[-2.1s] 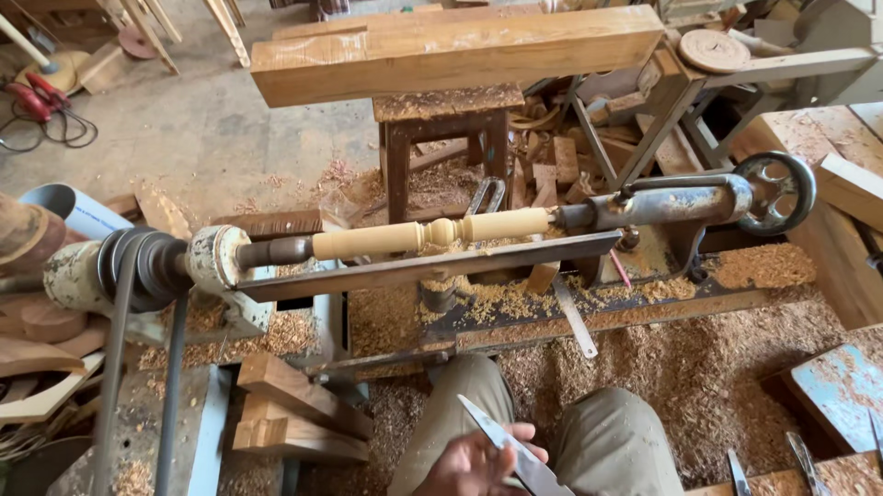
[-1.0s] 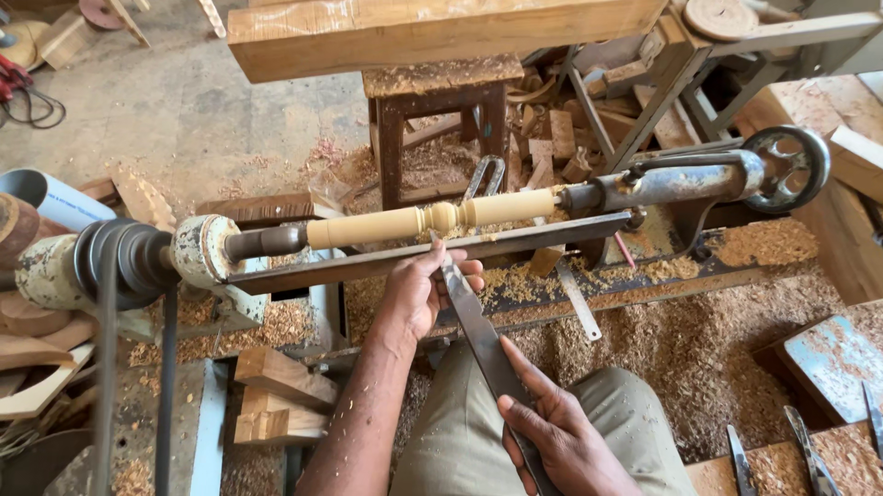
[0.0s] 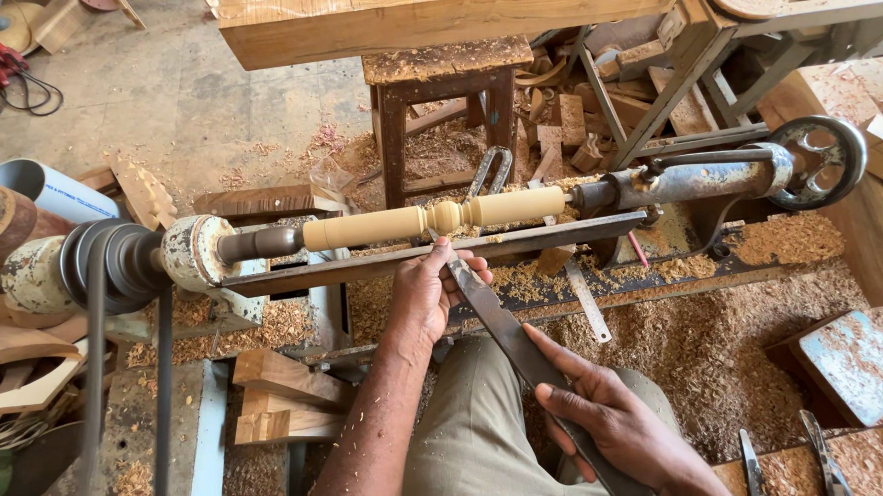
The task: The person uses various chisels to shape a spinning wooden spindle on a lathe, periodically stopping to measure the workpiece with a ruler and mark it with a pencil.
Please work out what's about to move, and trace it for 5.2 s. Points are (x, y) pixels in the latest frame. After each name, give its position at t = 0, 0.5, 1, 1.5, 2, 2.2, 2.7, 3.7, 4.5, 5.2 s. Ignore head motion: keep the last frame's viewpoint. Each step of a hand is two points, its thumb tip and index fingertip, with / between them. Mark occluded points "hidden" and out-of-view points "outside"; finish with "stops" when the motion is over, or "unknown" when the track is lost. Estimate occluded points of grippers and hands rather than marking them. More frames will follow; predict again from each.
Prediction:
long flat steel chisel: (530, 358) (529, 360) (489, 364) (495, 360) (484, 360) (469, 362) (496, 352) (499, 361) (477, 385) (493, 380)
left hand: (442, 239)/(467, 256) (441, 240)/(467, 256) (443, 240)/(467, 258) (442, 240)/(466, 257) (444, 241)/(468, 259) (447, 239)/(466, 259) (444, 234)/(469, 253) (447, 246)/(472, 262) (425, 240)/(458, 254) (418, 235)/(460, 254)
right hand: (541, 387)/(520, 328) (534, 385)/(518, 330) (493, 414)/(496, 353) (509, 410)/(508, 344) (489, 418)/(498, 355) (468, 428)/(484, 359) (511, 407)/(510, 346) (519, 424)/(521, 367) (476, 428)/(481, 355) (499, 419)/(497, 351)

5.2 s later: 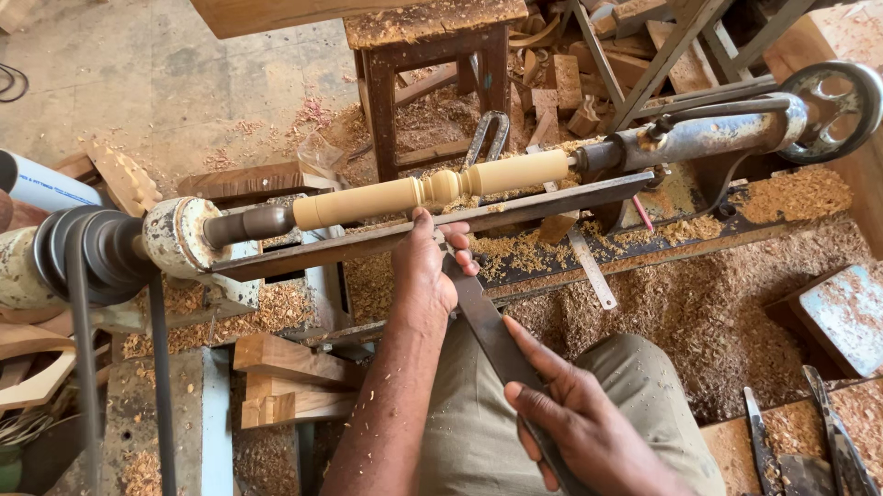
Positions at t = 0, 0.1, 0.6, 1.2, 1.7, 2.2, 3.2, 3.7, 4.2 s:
long flat steel chisel: (499, 351) (495, 353) (479, 352) (540, 345) (483, 357) (463, 355) (481, 349) (557, 321) (540, 332)
right hand: (509, 389)/(502, 322) (499, 393)/(498, 327) (476, 396)/(490, 333) (540, 362)/(521, 303) (489, 409)/(492, 342) (461, 416)/(479, 348) (488, 407)/(496, 336) (564, 341)/(537, 293) (562, 365)/(539, 315)

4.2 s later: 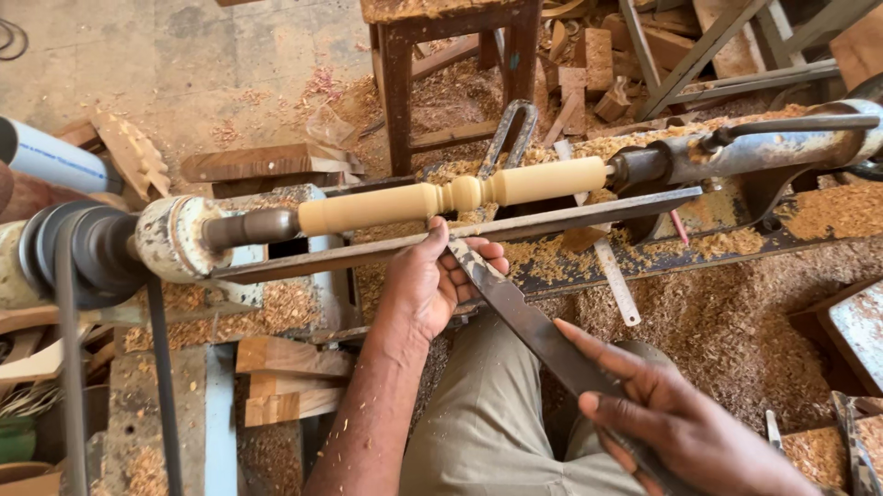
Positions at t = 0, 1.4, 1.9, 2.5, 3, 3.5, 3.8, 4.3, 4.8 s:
long flat steel chisel: (566, 358) (520, 369) (587, 364) (558, 365) (597, 355) (541, 357) (570, 355) (602, 345) (601, 338)
left hand: (435, 220)/(481, 242) (468, 222)/(502, 242) (533, 205)/(563, 223) (512, 206)/(539, 229) (512, 204)/(544, 224) (519, 204)/(542, 228) (517, 207)/(543, 230) (507, 207)/(538, 224) (501, 209)/(536, 229)
right hand: (589, 403)/(565, 337) (530, 450)/(544, 372) (593, 426)/(595, 357) (562, 428)/(573, 353) (615, 413)/(605, 334) (539, 431)/(557, 352) (584, 428)/(590, 346) (627, 403)/(614, 338) (627, 399)/(611, 333)

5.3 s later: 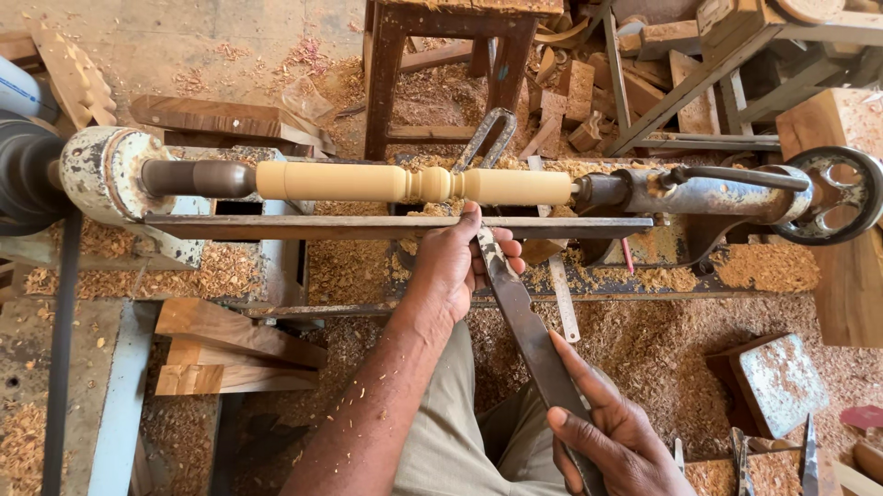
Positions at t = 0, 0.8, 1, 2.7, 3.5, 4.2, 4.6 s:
long flat steel chisel: (534, 347) (492, 374) (534, 414) hidden outside hidden hidden
wooden block with pencilled profile: outside outside outside outside outside (801, 282) (718, 323)
left hand: (471, 206)/(500, 229) (495, 246)/(519, 276) (567, 316)/(579, 347) (421, 100)/(388, 85) (479, 81)/(452, 71) (489, 74)/(472, 57) (460, 296)/(463, 263)
right hand: (552, 413)/(554, 350) (550, 469)/(572, 400) outside/(561, 466) outside (823, 420)/(871, 422) (839, 327)/outside (673, 456)/(650, 413)

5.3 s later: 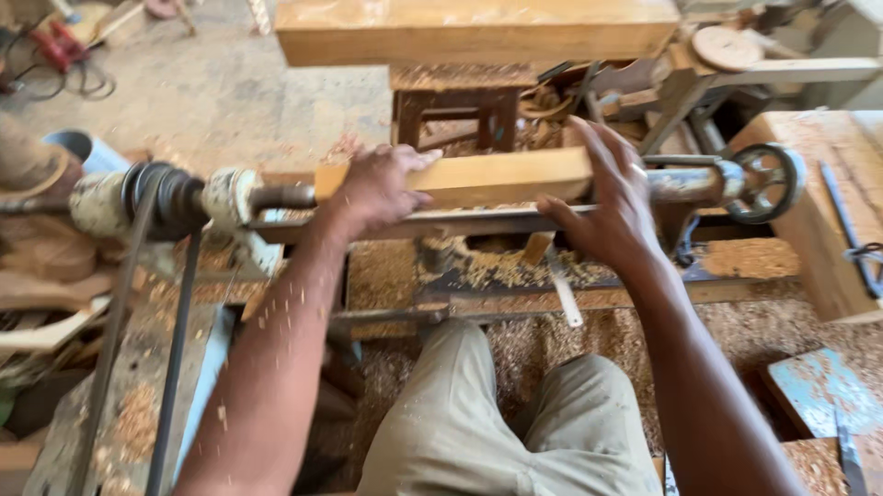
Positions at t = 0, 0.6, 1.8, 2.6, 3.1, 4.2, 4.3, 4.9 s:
wooden block with pencilled profile: (455, 179) (446, 172) (443, 295) (445, 213) (443, 205) (454, 213) (432, 211) (450, 203)
left hand: (431, 207)/(437, 161) (418, 180)/(421, 158) (411, 296)/(417, 287) (349, 219)/(360, 246) (346, 216)/(327, 232) (351, 234)/(333, 249) (334, 249)/(314, 263) (347, 244)/(332, 255)
right hand: (545, 207)/(580, 127) (524, 176)/(523, 141) (533, 326)/(543, 281) (537, 224)/(559, 189) (543, 214)/(566, 191) (567, 222)/(590, 207) (552, 224)/(582, 203) (570, 240)/(591, 219)

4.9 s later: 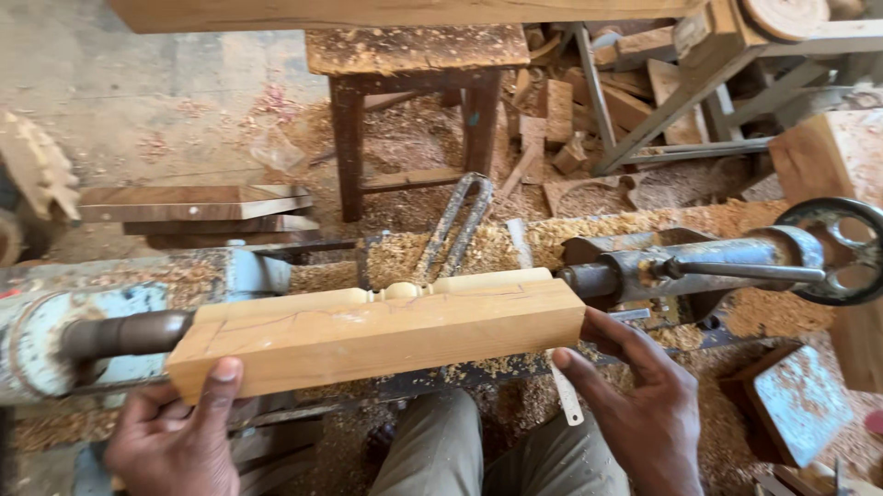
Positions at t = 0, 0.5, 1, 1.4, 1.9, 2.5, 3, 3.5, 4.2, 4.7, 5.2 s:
wooden block with pencilled profile: (379, 338) (366, 336) (277, 342) (387, 335) (382, 343) (384, 341) (390, 338) (403, 336) (409, 416) (803, 378) (748, 326)
pink pencil: (589, 316) (589, 316) (589, 316) (609, 324) (629, 332) (630, 375) (632, 374) (757, 407) (558, 447) (779, 488) (768, 366)
left hand: (223, 373)/(202, 383) (202, 372)/(179, 383) (105, 399)/(71, 415) (217, 371)/(196, 384) (203, 389)/(179, 398) (204, 387)/(181, 398) (223, 385)/(200, 398) (238, 382)/(216, 404) (268, 438)/(259, 410) outside outside
right hand: (558, 361)/(587, 314) (571, 392)/(589, 373) (579, 307)/(587, 289) (617, 325)/(629, 329) (636, 346)/(645, 337) (617, 406)/(612, 393) (613, 405)/(612, 389) (687, 371)/(683, 347) (534, 437)/(540, 391) (732, 418)/(764, 425) (717, 343)/(772, 349)

